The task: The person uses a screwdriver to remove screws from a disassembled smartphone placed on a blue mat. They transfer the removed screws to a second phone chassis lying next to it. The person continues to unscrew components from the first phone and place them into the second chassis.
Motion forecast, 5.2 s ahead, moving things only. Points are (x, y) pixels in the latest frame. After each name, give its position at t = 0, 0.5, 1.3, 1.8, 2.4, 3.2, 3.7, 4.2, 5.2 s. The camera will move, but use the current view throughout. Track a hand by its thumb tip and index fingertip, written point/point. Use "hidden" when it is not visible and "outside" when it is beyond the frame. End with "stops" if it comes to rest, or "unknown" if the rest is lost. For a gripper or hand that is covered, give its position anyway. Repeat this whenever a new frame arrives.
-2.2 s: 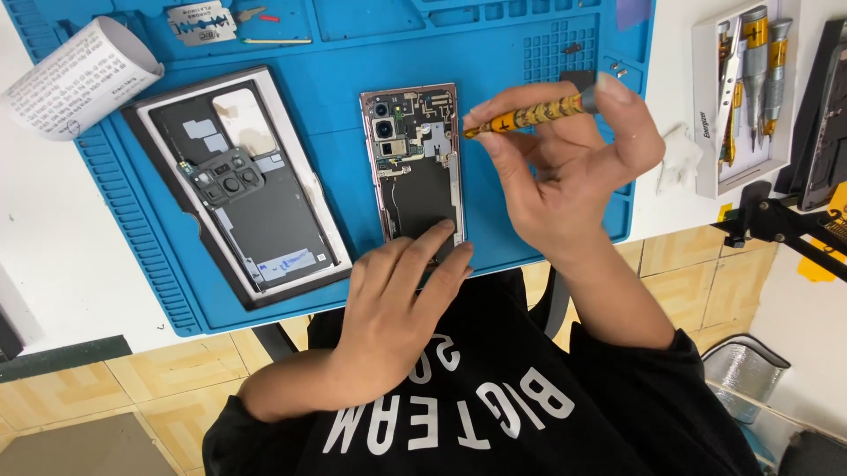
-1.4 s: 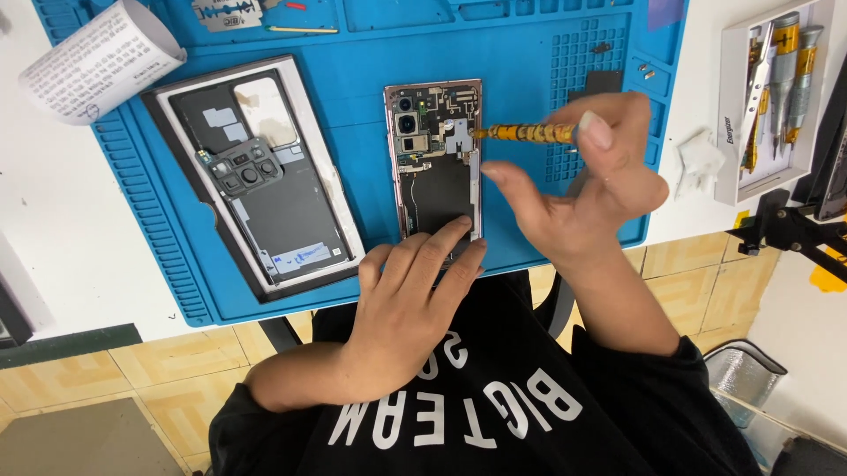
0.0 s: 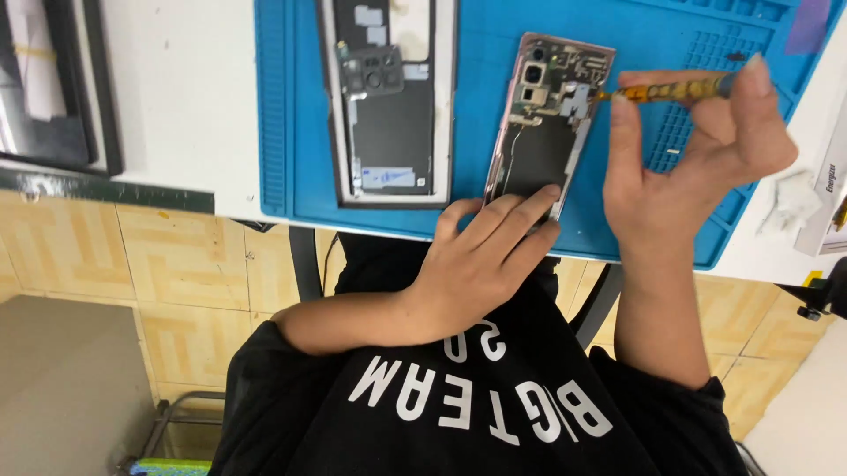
yellow precision screwdriver with silver cap: (668, 90) (359, 163) (572, 278) (678, 305) (678, 291) (659, 290) (618, 280) (592, 280) (584, 303)
left hand: (540, 220)/(550, 227) (484, 342)/(486, 350) (479, 371)/(453, 350) (556, 343)/(554, 337) (568, 336)/(561, 334) (538, 278)/(529, 257) (541, 266)/(537, 245) (537, 262)/(538, 246) (513, 284)/(513, 274)
right hand: (623, 92)/(745, 82) (356, 176)/(373, 137) (529, 321)/(688, 231) (617, 321)/(815, 298) (614, 312)/(806, 278) (607, 268)/(729, 313) (583, 265)/(676, 306) (548, 274)/(625, 293) (584, 297)/(635, 329)

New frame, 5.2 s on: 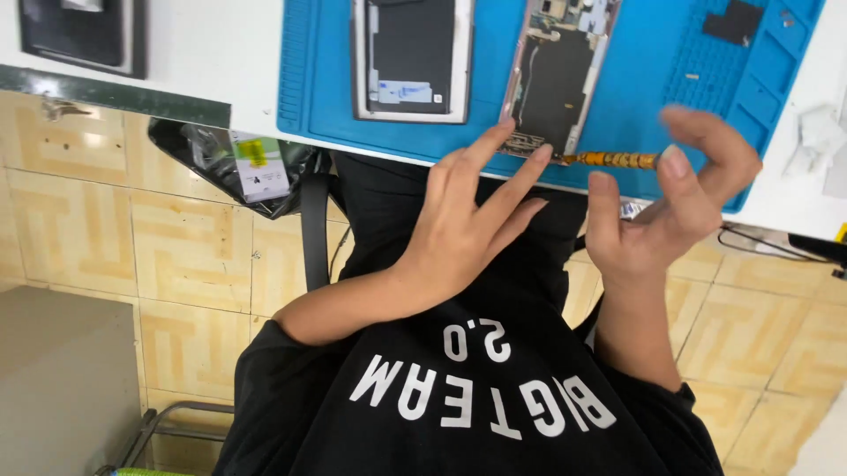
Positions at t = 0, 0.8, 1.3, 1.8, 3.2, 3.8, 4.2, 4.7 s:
yellow precision screwdriver with silver cap: (611, 160) (616, 166) (612, 159) (612, 156) (682, 165) (684, 177) (681, 174) (602, 103)
left hand: (531, 182)/(534, 147) (377, 93)/(372, 87) (367, 80)/(360, 85) (411, 57)/(416, 62) (572, 210)/(507, 197) (571, 203)/(512, 191) (572, 200)/(520, 177) (499, 166)/(500, 141)
right hand: (609, 169)/(671, 157) (601, 161)/(657, 174) (587, 158)/(650, 163) (570, 160)/(650, 153) (646, 186)/(789, 135) (639, 189)/(802, 163) (638, 186)/(802, 160) (561, 115)/(669, 82)

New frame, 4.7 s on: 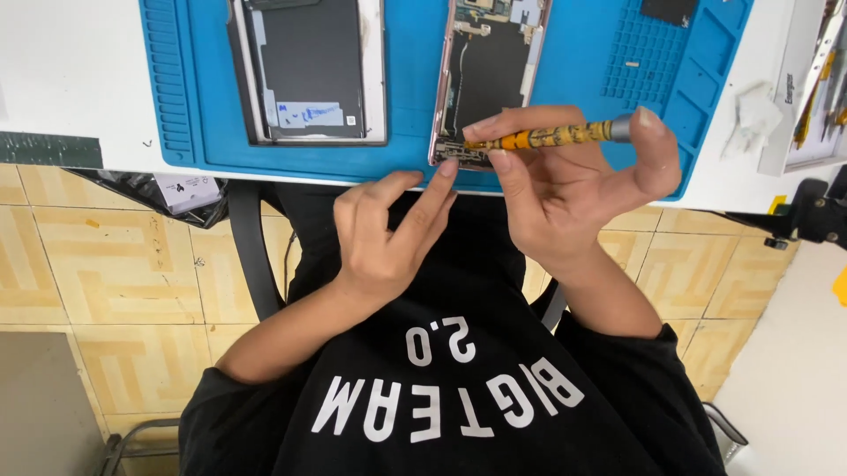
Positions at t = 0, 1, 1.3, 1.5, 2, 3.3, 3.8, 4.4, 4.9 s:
yellow precision screwdriver with silver cap: (552, 136) (458, 134) (447, 146) (453, 142) (467, 146) (470, 148) (637, 164) (584, 249) (644, 165)
left hand: (445, 182)/(442, 161) (429, 180)/(423, 149) (326, 105)/(314, 101) (310, 86)/(317, 106) (360, 122)/(341, 91) (370, 125)/(331, 120) (514, 237)/(485, 263) (528, 214)/(521, 231) (505, 195)/(489, 178)
right hand: (507, 137)/(631, 131) (422, 155)/(480, 144) (447, 160)/(468, 165) (458, 152)/(471, 158) (453, 156)/(487, 180) (449, 147)/(493, 147) (572, 198)/(767, 119) (548, 226)/(563, 210) (571, 167)/(760, 158)

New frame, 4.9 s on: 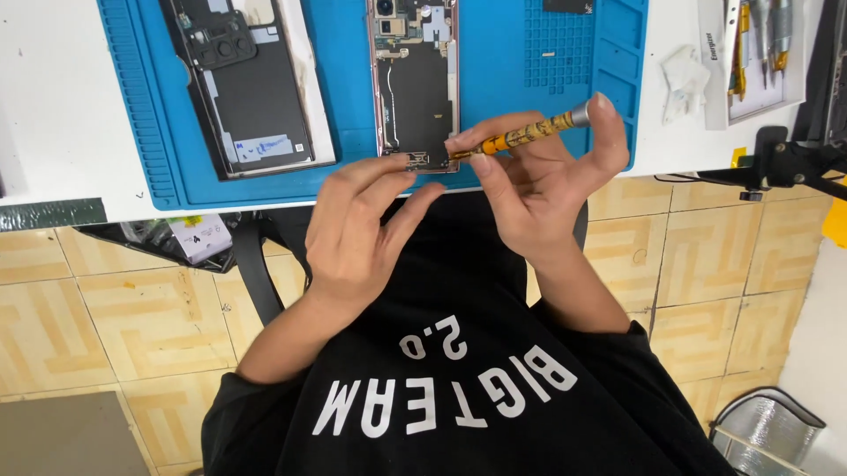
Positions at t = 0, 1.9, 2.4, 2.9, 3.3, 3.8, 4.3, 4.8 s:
yellow precision screwdriver with silver cap: (523, 135) (376, 171) (384, 157) (396, 160) (400, 180) (395, 183) (380, 167) (383, 161)
left hand: (438, 187)/(410, 172) (246, 361)/(254, 363) (162, 91)/(143, 102) (230, 131)/(228, 122) (239, 142)/(241, 145) (249, 144)/(243, 152) (210, 132)/(222, 128) (243, 155)/(243, 138)
right hand: (480, 151)/(587, 108) (368, 189)/(384, 185) (381, 176)/(392, 175) (380, 192)/(392, 165) (396, 208)/(391, 153) (386, 209)/(381, 156) (369, 166)/(379, 177) (371, 161)/(370, 175)

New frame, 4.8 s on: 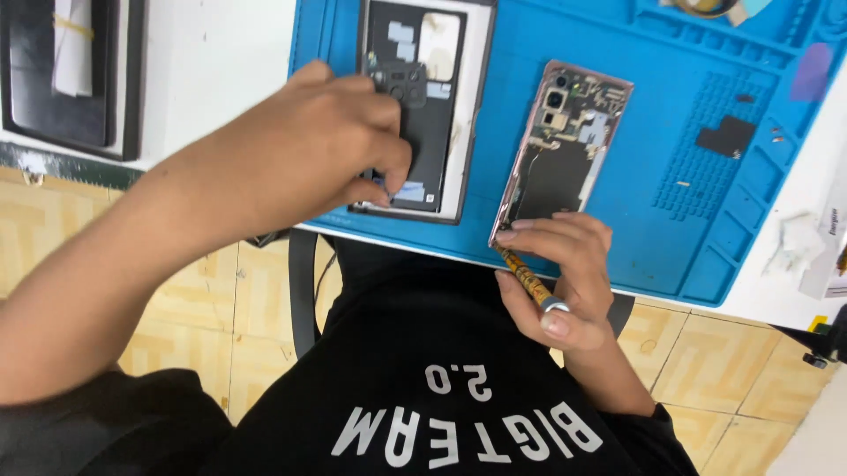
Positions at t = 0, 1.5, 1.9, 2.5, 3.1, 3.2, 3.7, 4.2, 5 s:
yellow precision screwdriver with silver cap: (531, 280) (556, 290) (633, 282) (717, 278) (736, 301) (728, 293) (643, 259) (596, 271) (586, 261)
left hand: (374, 208)/(382, 195) (340, 155)/(317, 121) (487, 315)/(460, 286) (604, 318)/(535, 318) (599, 302)/(555, 297) (601, 302)/(564, 288) outside/(624, 469) (421, 277)/(419, 255) (358, 152)/(404, 132)
right hand: (500, 259)/(539, 313) (546, 250)/(577, 326) (575, 306)/(706, 231) (676, 314)/(823, 251) (647, 281)/outside (645, 278)/outside (591, 246)/(719, 274) (549, 260)/(605, 246) (544, 283)/(616, 293)

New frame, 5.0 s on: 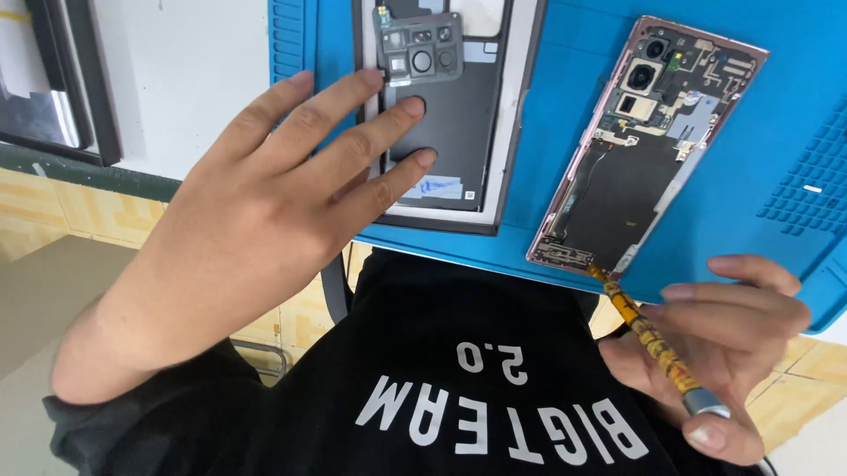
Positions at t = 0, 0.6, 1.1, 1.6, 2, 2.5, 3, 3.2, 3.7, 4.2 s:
yellow precision screwdriver with silver cap: (652, 341) (641, 339) (641, 346) (638, 357) (643, 370) (642, 385) (635, 363) (632, 355) (763, 406) (769, 400)
left hand: (362, 179)/(420, 155) (386, 237)/(366, 211) (383, 235)/(380, 218) (384, 244)/(376, 236) (388, 260)/(376, 246) (359, 332)/(358, 331) (507, 413)/(504, 408) (535, 390)/(511, 373) (610, 410)/(569, 412) (620, 405)/(584, 414)
right hand: (592, 343)/(691, 420) (587, 328)/(670, 419) (597, 309)/(683, 431) (571, 311)/(661, 438) (595, 292)/(669, 452) (607, 328)/(673, 439) (590, 365)/(640, 443) (588, 321)/(657, 386) (710, 434)/outside (707, 396)/outside

